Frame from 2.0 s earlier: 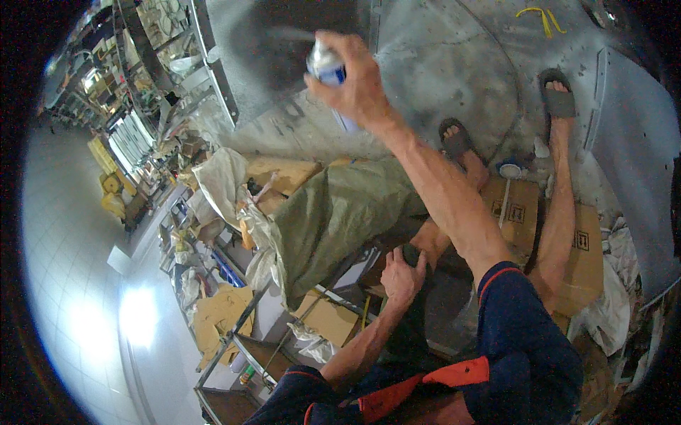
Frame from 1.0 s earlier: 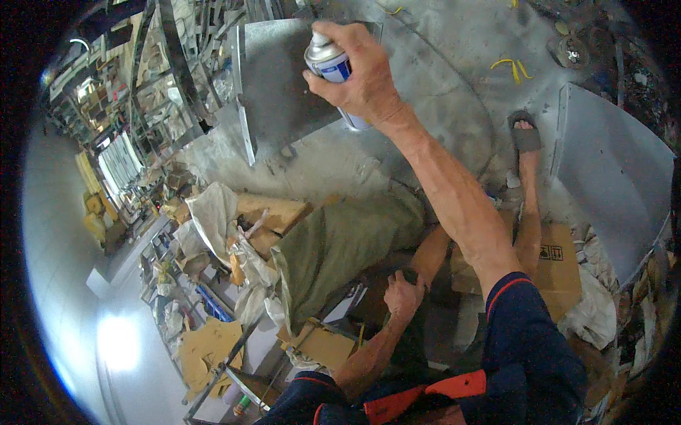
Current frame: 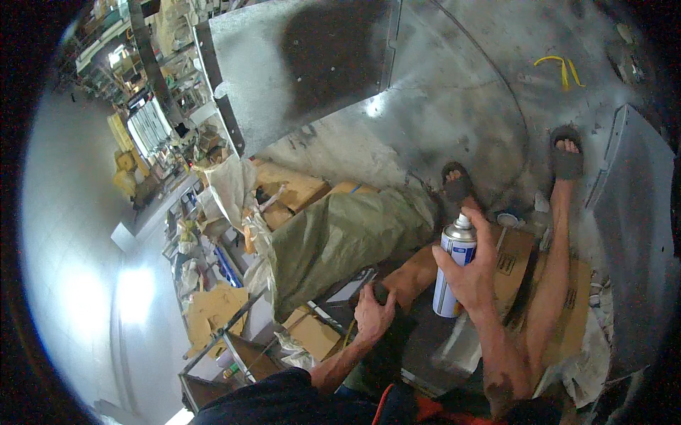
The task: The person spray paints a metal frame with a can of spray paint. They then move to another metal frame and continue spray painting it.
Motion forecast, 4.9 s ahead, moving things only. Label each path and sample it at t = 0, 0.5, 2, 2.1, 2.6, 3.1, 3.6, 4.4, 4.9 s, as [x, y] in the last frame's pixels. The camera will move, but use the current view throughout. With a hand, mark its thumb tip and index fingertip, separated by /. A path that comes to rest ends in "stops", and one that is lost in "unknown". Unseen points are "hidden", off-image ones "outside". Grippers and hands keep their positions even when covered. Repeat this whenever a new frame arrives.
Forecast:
left hand: [394, 292]/[373, 283] [394, 288]/[371, 281] [290, 149]/[244, 134] [290, 148]/[244, 133] [291, 146]/[247, 132] stops

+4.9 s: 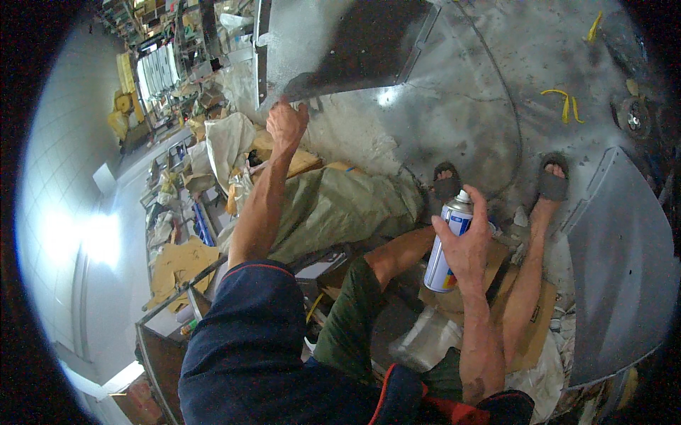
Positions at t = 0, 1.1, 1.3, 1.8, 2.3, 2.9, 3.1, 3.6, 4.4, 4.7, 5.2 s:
blue and white spray paint can: [448, 244] [454, 245] [453, 243] [454, 267] [455, 369] outside outside hidden hidden hidden hidden
left hand: [303, 107]/[272, 88] [340, 12]/outside [369, 44]/[344, 5] [414, 228]/[412, 225] [369, 259]/[369, 256] [329, 286]/[338, 278] [315, 296]/[319, 291] [290, 314]/[305, 311] [333, 313]/[343, 298] [328, 314]/[338, 299] [333, 307]/[341, 292]
right hand: [438, 222]/[467, 190] [442, 218]/[474, 186] [439, 217]/[473, 186] [453, 239]/[481, 229] [473, 317]/[534, 314] [496, 390]/[534, 395] outside unknown

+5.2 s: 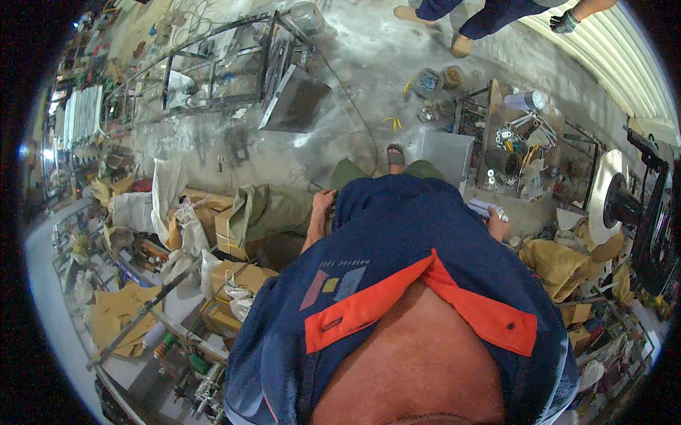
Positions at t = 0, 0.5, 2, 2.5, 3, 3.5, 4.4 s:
blue and white spray paint can: [486, 210] [487, 213] [506, 197] [504, 192] [504, 192] [504, 192] hidden
left hand: [336, 190]/[333, 191] [337, 192]/[333, 193] [323, 174]/[313, 169] [347, 167]/[338, 162] [328, 151]/[324, 147] [333, 118]/[330, 123] [418, 10]/[417, 15]
right hand: [490, 206]/[502, 217] [488, 210]/[501, 218] [505, 192]/[520, 209] [493, 199]/[496, 202] [459, 186]/[460, 185] [454, 146]/[454, 148] [513, 34]/[513, 39]

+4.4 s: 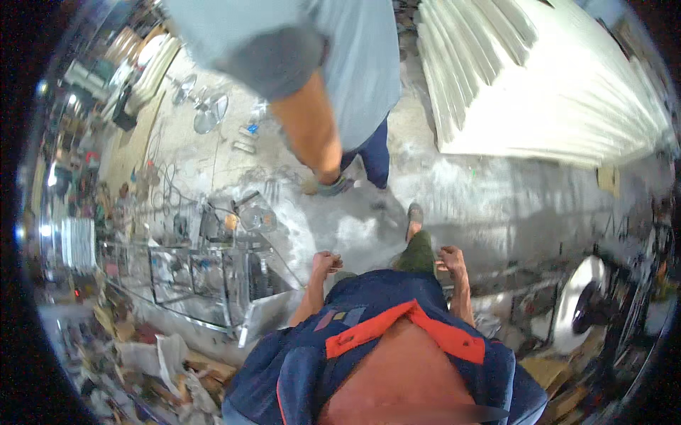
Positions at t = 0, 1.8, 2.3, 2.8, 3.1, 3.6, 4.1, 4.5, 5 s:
right hand: [432, 249]/[434, 247] [382, 30]/[382, 34] [368, 20]/[368, 25] [371, 29]/[371, 31] [340, 12]/[341, 15] [356, 19]/[358, 22] [336, 24]/[337, 25] [320, 49]/[322, 51] [304, 77]/[307, 78]

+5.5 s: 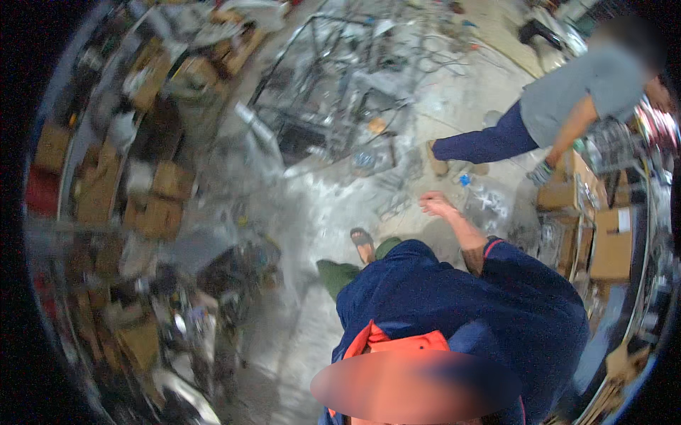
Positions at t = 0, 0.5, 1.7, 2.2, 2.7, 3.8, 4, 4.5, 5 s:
lavender-white spray paint can: hidden hidden hidden hidden [125, 9] outside outside [207, 82] [282, 152]
left hand: [335, 308]/[341, 307] [257, 269]/[263, 272] [233, 253]/[237, 256] [169, 175]/[168, 175] [149, 41]/[145, 39] outside [185, 6]/[180, 2] [216, 116]/[236, 108] [280, 168]/[309, 163]
right hand: [420, 203]/[419, 200] [389, 233]/[390, 236] [360, 202]/[362, 204] [339, 173]/[341, 178] [317, 130]/[317, 132] [234, 107]/[234, 112] [209, 45]/[226, 34] [244, 92]/[267, 93] [325, 175]/[351, 187]

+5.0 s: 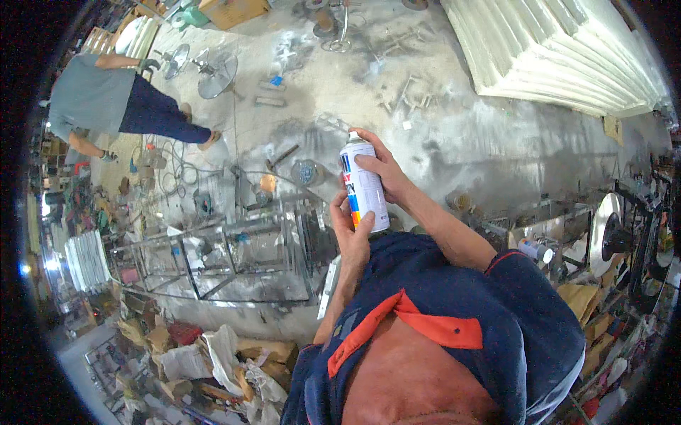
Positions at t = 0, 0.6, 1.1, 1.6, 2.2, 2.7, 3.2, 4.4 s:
lavender-white spray paint can: [364, 185] [388, 76] [312, 22] outside outside [329, 6] [331, 15] [317, 18]
left hand: [370, 213]/[348, 190] [233, 112]/[235, 114] [247, 91]/[246, 98] [232, 87]/[231, 94] [269, 66]/[267, 66] [300, 47]/[301, 45] [297, 48]/[298, 45] [298, 52]/[302, 49]
right hand: [354, 160]/[351, 133] [393, 65]/[411, 68] [326, 20]/[343, 23] [286, 3]/outside outside [334, 8]/outside [335, 17]/[339, 8] [323, 15]/[330, 9]

